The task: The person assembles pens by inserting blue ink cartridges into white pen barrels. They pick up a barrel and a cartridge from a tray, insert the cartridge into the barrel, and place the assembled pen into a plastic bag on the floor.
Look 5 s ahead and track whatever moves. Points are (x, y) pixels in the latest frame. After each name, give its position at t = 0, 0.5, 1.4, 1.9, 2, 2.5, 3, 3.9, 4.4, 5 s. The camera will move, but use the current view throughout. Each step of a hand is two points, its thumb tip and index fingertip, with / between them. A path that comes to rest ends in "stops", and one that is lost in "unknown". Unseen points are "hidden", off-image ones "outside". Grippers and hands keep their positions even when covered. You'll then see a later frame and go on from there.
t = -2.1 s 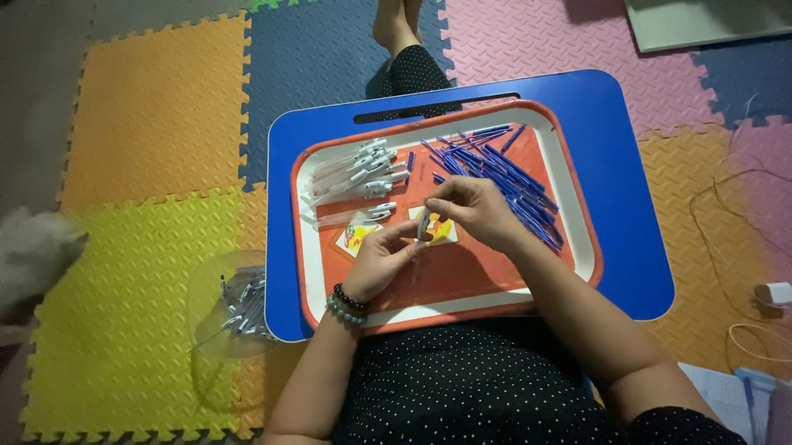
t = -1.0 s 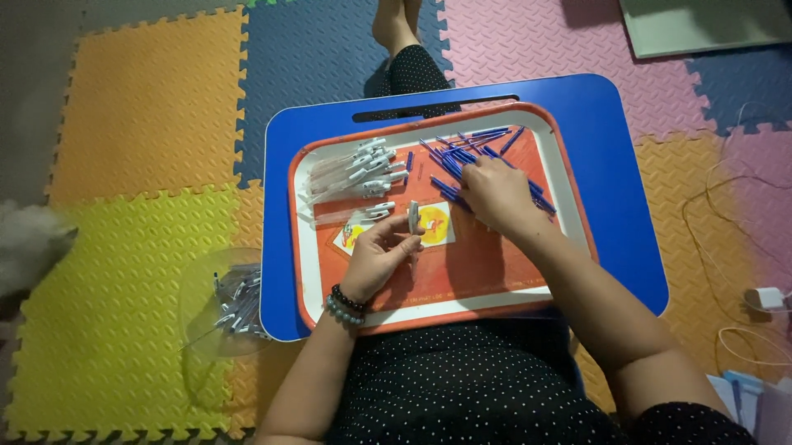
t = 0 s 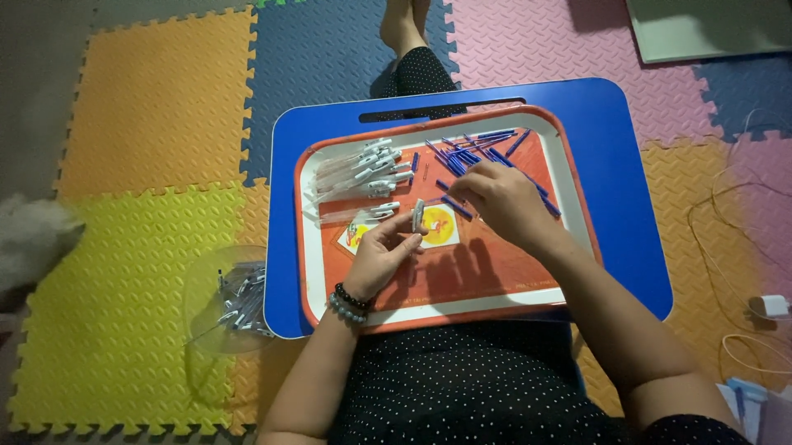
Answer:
thin blue ink cartridge: (460, 192) (441, 204) hidden hidden hidden hidden hidden hidden hidden hidden
short blue pen plunger: hidden hidden (437, 175) (439, 189) (439, 190) (438, 195) (433, 205) (430, 212) (434, 207) (435, 208)
left hand: (420, 238)/(419, 212) (424, 247)/(428, 225) (414, 231)/(414, 210) (423, 242)/(425, 222) (422, 243)/(424, 222) (424, 245)/(424, 221) (423, 243)/(424, 224) (421, 240)/(424, 223) (423, 246)/(428, 235) (424, 248)/(428, 239)
right hand: (460, 190)/(458, 190) (442, 181)/(437, 186) (436, 188)/(433, 156) (444, 182)/(448, 165) (445, 183)/(448, 167) (440, 189)/(446, 171) (434, 194)/(437, 183) (433, 200)/(435, 201) (440, 192)/(438, 197) (439, 193)/(434, 198)

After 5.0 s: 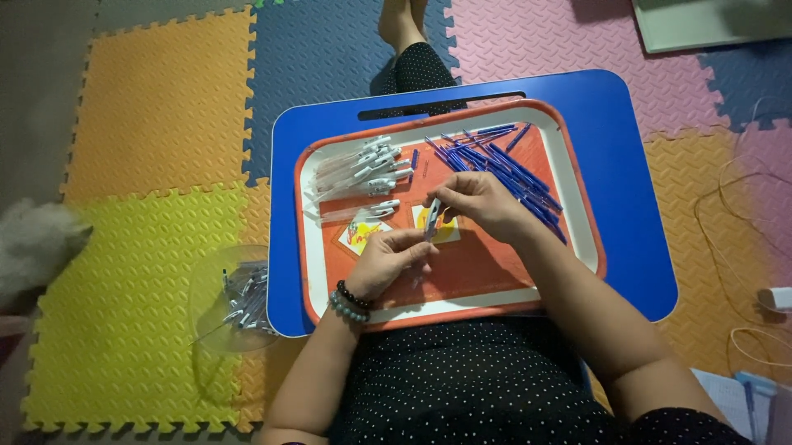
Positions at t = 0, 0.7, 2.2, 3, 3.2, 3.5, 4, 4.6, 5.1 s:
white and clear pen barrel: (428, 232) (214, 255) hidden hidden hidden hidden hidden hidden hidden
white and clear pen barrel: (361, 213) (361, 213) (428, 226) (422, 231) (421, 229) (421, 226) (427, 231) (423, 229) (406, 221)
thin blue ink cartridge: hidden hidden hidden (439, 150) (437, 149) (440, 149) (441, 162) (425, 199) hidden
short blue pen plunger: hidden (456, 208) (456, 208) (456, 208) (456, 208) (456, 208) (456, 208) (456, 208) (451, 191)
left hand: (425, 246)/(430, 237) (223, 271)/(213, 262) (426, 236)/(432, 219) (421, 234)/(425, 217) (421, 234)/(423, 216) (422, 233)/(424, 218) (426, 240)/(430, 224) (421, 235)/(425, 219) (405, 224)/(393, 194)
right hand: (439, 190)/(434, 195) (480, 202)/(483, 198) (435, 185)/(439, 174) (453, 157)/(455, 159) (443, 164)/(450, 154) (438, 159)/(443, 155) (450, 134)/(455, 103) (446, 181)/(446, 183) (458, 203)/(463, 195)

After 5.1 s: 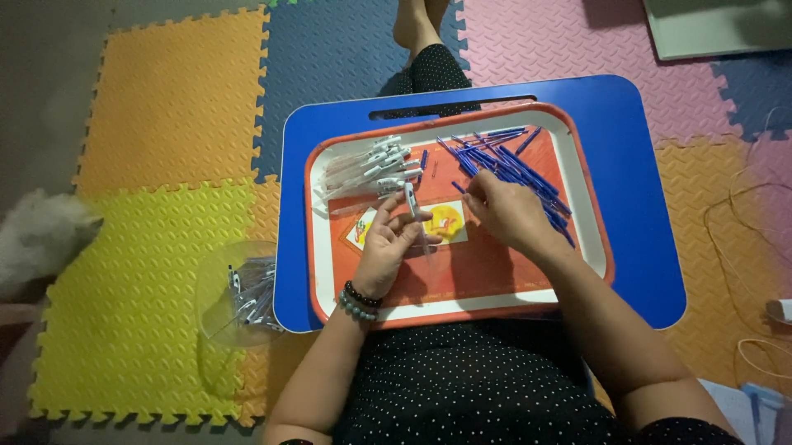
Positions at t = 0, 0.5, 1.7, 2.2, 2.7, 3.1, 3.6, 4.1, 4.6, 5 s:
white and clear pen barrel: (417, 219) (419, 223) (445, 245) (443, 249) (440, 245) (440, 245) (430, 239) (215, 246) hidden hidden
white and clear pen barrel: (373, 203) (373, 203) (373, 203) (373, 203) (373, 203) (373, 203) (373, 203) (373, 203) (374, 204) (445, 228)
short blue pen plunger: (462, 190) (467, 189) (457, 202) (454, 212) (453, 209) (454, 210) hidden hidden hidden hidden
left hand: (415, 223)/(404, 193) (420, 227)/(399, 184) (442, 257)/(446, 219) (439, 255)/(448, 231) (436, 250)/(444, 232) (437, 249)/(444, 232) (427, 245)/(436, 226) (213, 258)/(199, 243) (377, 214)/(377, 199) (442, 240)/(445, 214)
right hand: (469, 203)/(474, 196) (481, 177)/(474, 176) (465, 186)/(469, 175) (455, 198)/(456, 195) (455, 198)/(458, 205) (455, 201)/(461, 209) (463, 190)/(461, 185) (478, 208)/(482, 203) (471, 192)/(470, 184) (477, 186)/(479, 181)

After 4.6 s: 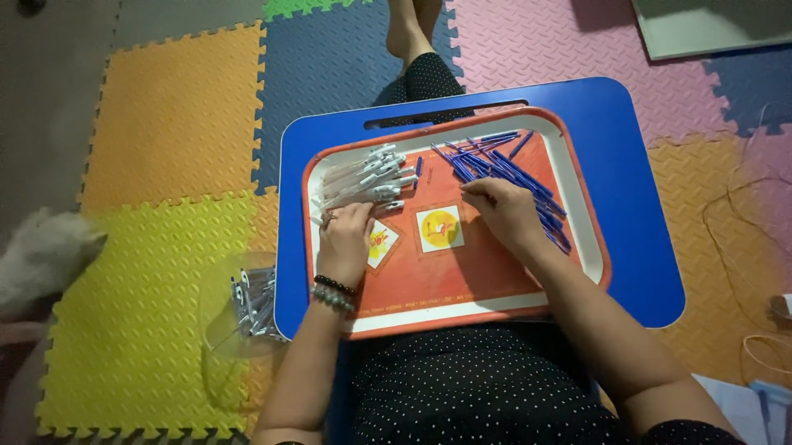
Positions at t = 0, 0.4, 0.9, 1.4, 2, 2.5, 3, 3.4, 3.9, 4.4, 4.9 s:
white and clear pen barrel: (369, 211) (438, 233) (436, 236) (432, 234) (431, 234) (438, 239) (442, 244) (439, 243) (431, 237) (438, 243) (441, 244)
thin blue ink cartridge: hidden hidden hidden hidden (478, 194) (480, 176) (471, 185) (456, 204) (430, 210) hidden hidden
short blue pen plunger: hidden hidden hidden hidden hidden (502, 225) (502, 225) (502, 225) (496, 220) (456, 195) (452, 204)
left hand: (373, 221)/(373, 206) (437, 245)/(440, 220) (437, 248)/(441, 226) (429, 242)/(434, 223) (429, 245)/(430, 218) (436, 253)/(439, 225) (437, 258)/(444, 227) (435, 255)/(439, 228) (431, 246)/(431, 219) (437, 257)/(439, 229) (443, 259)/(445, 230)
right hand: (464, 197)/(463, 189) (469, 191)/(472, 186) (462, 197)/(466, 190) (465, 194)/(463, 191) (469, 201)/(476, 195) (490, 157)/(501, 131) (485, 158)/(495, 139) (485, 182)/(476, 171) (499, 227)/(500, 220) (461, 184)/(465, 163) (456, 193)/(459, 174)

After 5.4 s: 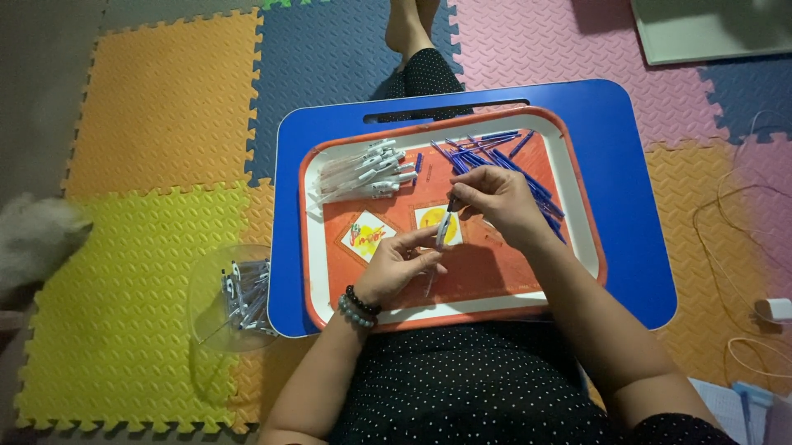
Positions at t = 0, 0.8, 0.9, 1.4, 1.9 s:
right hand: (457, 188)/(455, 179) (448, 198)/(450, 201) (447, 198)/(448, 201) (448, 202)/(450, 207) (453, 205)/(447, 198)

